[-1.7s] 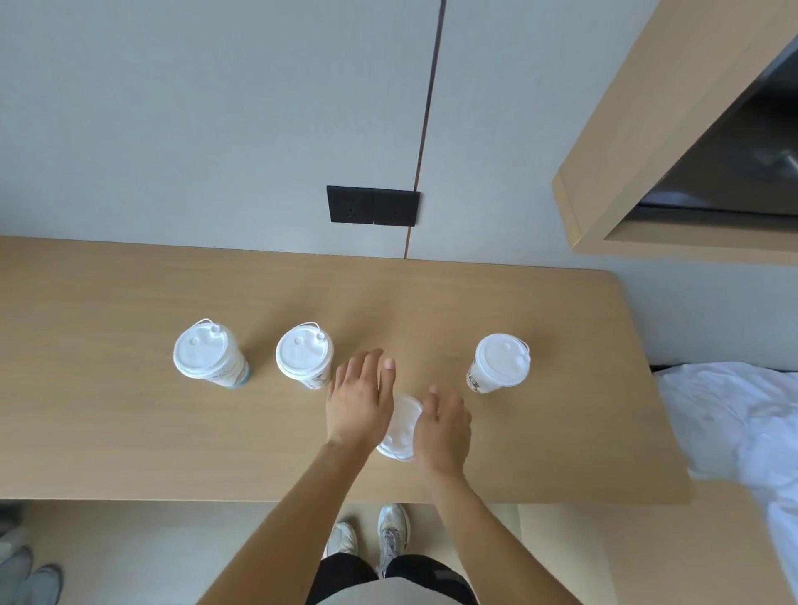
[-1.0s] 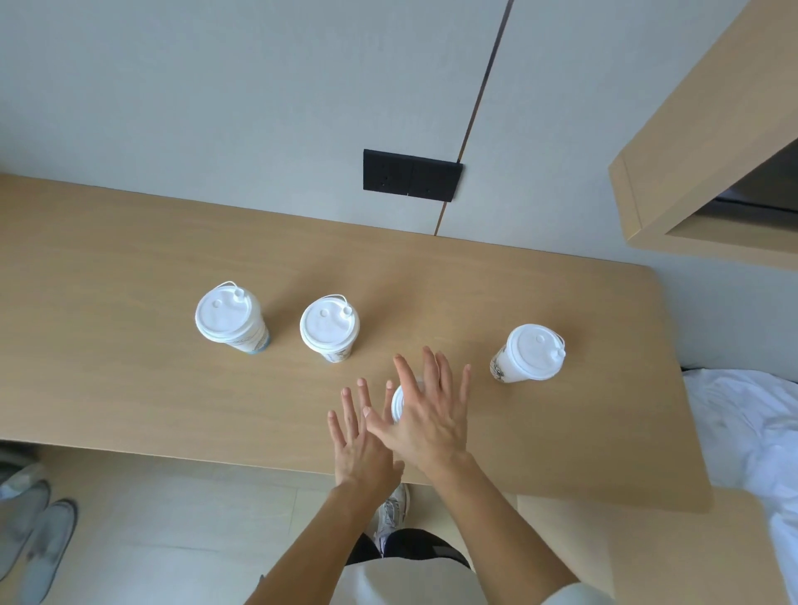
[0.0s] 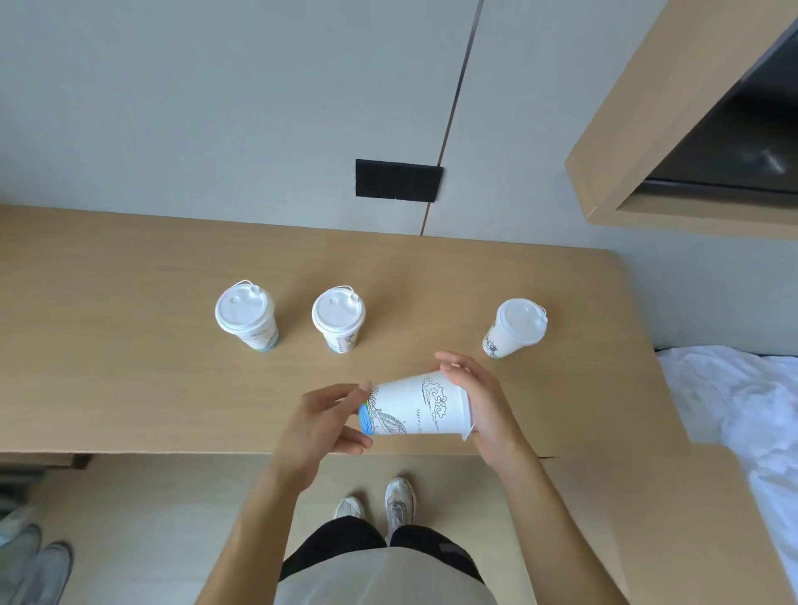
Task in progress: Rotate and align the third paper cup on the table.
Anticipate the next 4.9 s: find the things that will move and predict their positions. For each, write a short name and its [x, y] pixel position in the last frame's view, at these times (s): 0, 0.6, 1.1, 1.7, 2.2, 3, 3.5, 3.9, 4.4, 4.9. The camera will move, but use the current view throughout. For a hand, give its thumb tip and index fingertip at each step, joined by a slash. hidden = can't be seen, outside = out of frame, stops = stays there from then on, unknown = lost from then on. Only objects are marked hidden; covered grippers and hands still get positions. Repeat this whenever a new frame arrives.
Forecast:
white lidded paper cup: [416, 405] [407, 390] [419, 373] [436, 370] [452, 377] [460, 387] [462, 385] [461, 382] [454, 378] [448, 375]
left hand: [368, 380]/[378, 393] [348, 372]/[356, 361] [363, 355]/[370, 346] [389, 351]/[394, 354] [409, 369]/[406, 358] [413, 381]/[412, 369] [427, 380]/[414, 364] [422, 392]/[415, 356] [589, 423]/[547, 329] [459, 416]/[423, 347]
right hand: [438, 372]/[431, 359] [444, 372]/[438, 344] [465, 346]/[455, 319] [488, 341]/[473, 313] [514, 351]/[491, 320] [520, 365]/[500, 331] [520, 365]/[499, 331] [513, 361]/[494, 334] unknown

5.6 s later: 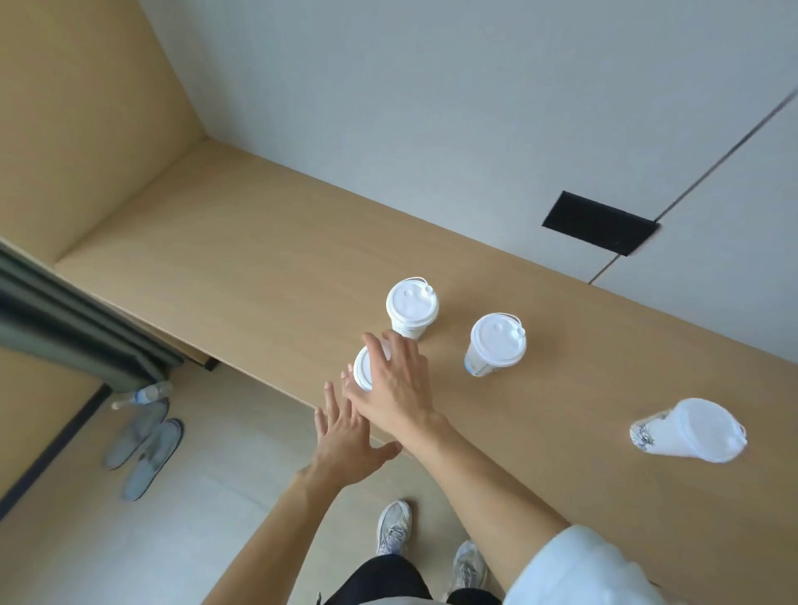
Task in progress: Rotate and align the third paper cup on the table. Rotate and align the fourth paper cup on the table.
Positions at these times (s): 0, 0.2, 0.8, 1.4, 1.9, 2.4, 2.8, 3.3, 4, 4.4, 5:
white lidded paper cup: [690, 432] [690, 432] [690, 432] [690, 432] [690, 432] [642, 453] [601, 485] [604, 489] [591, 488] [590, 481] [591, 488]
left hand: [402, 440]/[363, 372] [390, 431]/[350, 367] [375, 421]/[321, 356] [554, 437]/[521, 330] [649, 482]/[644, 393] [626, 515]/[623, 430] [576, 522]/[577, 456] [617, 426]/[564, 410] [669, 428]/[645, 397] [625, 431]/[576, 403] [633, 436]/[599, 390]
right hand: [350, 375]/[367, 341] [341, 364]/[361, 332] [329, 375]/[371, 322] [557, 375]/[604, 337] [672, 405]/[716, 382] [634, 455]/[656, 417] [587, 488]/[616, 449] [668, 436]/[687, 448] [675, 491]/[653, 512] [672, 443]/[680, 454] [672, 457]/[681, 462]

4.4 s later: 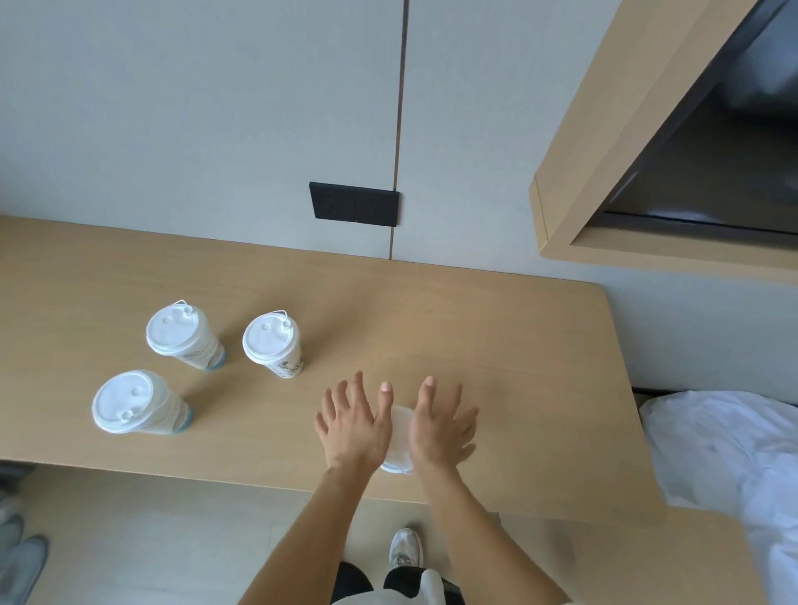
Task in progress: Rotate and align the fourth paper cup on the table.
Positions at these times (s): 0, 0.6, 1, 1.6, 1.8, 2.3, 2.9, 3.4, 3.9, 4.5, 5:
white lidded paper cup: [399, 439] [401, 445] [400, 447] [405, 451] [395, 449] [386, 433] [386, 433] [391, 427] [373, 428] [364, 416] [364, 414]
left hand: [384, 385]/[358, 373] [389, 387]/[365, 354] [406, 380]/[389, 341] [374, 390]/[357, 375] [410, 380]/[397, 358] [386, 495]/[334, 405] [403, 475]/[353, 401] [341, 411]/[355, 428] [296, 414]/[320, 429] [283, 412]/[302, 401] [279, 411]/[301, 396]
right hand: [431, 381]/[457, 387] [435, 393]/[459, 394] [452, 402]/[477, 417] [416, 374]/[429, 373] [435, 393]/[429, 400] [363, 411]/[407, 368] [352, 434]/[382, 389] [406, 405]/[407, 393] [399, 409]/[394, 383] [382, 400]/[388, 365] [385, 406]/[392, 364]

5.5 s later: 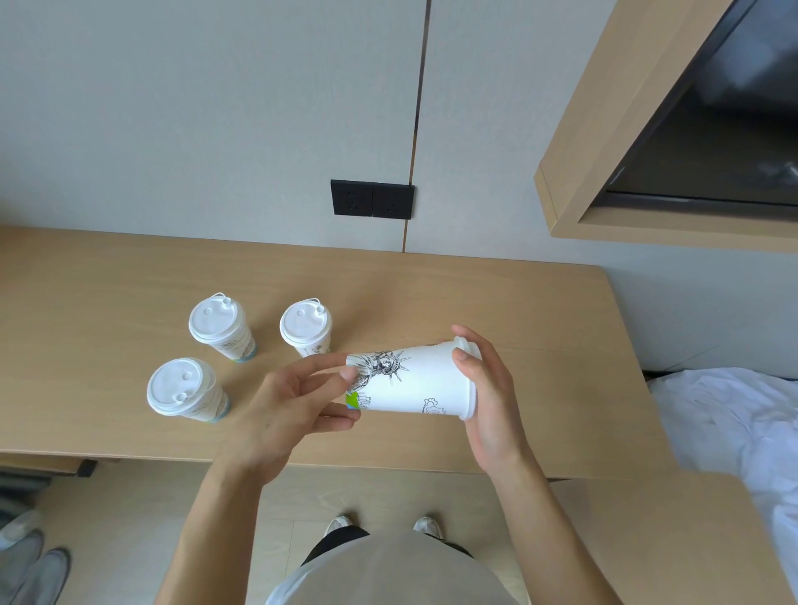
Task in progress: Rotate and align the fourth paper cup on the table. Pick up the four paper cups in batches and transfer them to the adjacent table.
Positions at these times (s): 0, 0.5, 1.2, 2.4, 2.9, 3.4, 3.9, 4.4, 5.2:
white lidded paper cup: [187, 390] [187, 390] [187, 390] [187, 390] [187, 390] [187, 390] [187, 390] [187, 390] [219, 389]
white lidded paper cup: [411, 379] [416, 380] [440, 385] hidden [348, 377] [280, 386] [281, 388] [272, 384] [312, 397]
left hand: [356, 369]/[353, 358] [355, 379]/[354, 354] [386, 386]/[383, 365] [560, 417]/[534, 335] [370, 444]/[323, 371] [299, 461]/[264, 402] [278, 462]/[272, 416] [203, 459]/[180, 422] [250, 411]/[220, 384]
right hand: [453, 356]/[444, 326] [457, 356]/[449, 329] [486, 361]/[475, 331] unknown

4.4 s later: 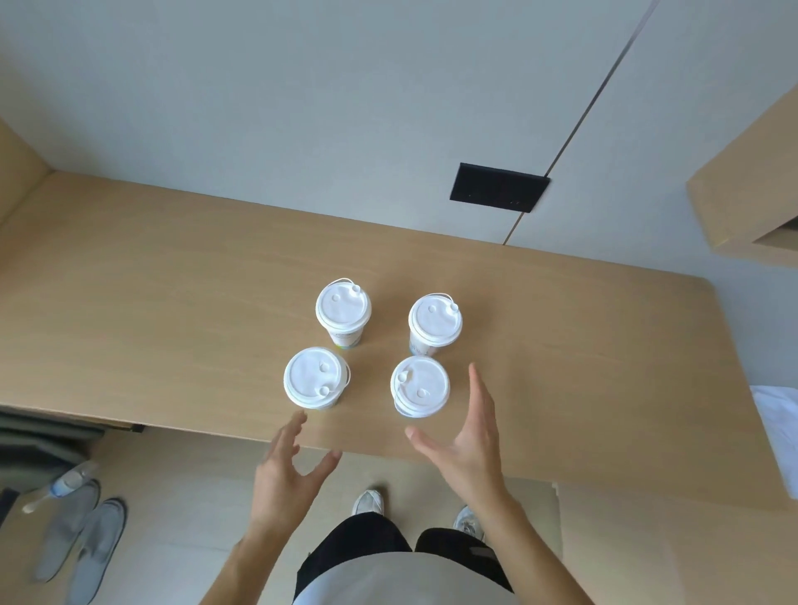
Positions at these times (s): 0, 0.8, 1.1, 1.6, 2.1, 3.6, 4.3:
white lidded paper cup: [315, 379] [370, 389] [522, 427] outside outside outside outside
white lidded paper cup: [419, 387] [450, 402] [605, 469] outside outside hidden hidden
left hand: [337, 455]/[309, 413] [393, 412]/[359, 380] [541, 463]/[514, 411] outside outside [582, 521]/[534, 439] [363, 336]/[320, 296]
right hand: [408, 431]/[471, 364] [411, 409]/[456, 392] [555, 460]/[609, 457] outside outside [631, 537]/[690, 477] [399, 337]/[463, 320]

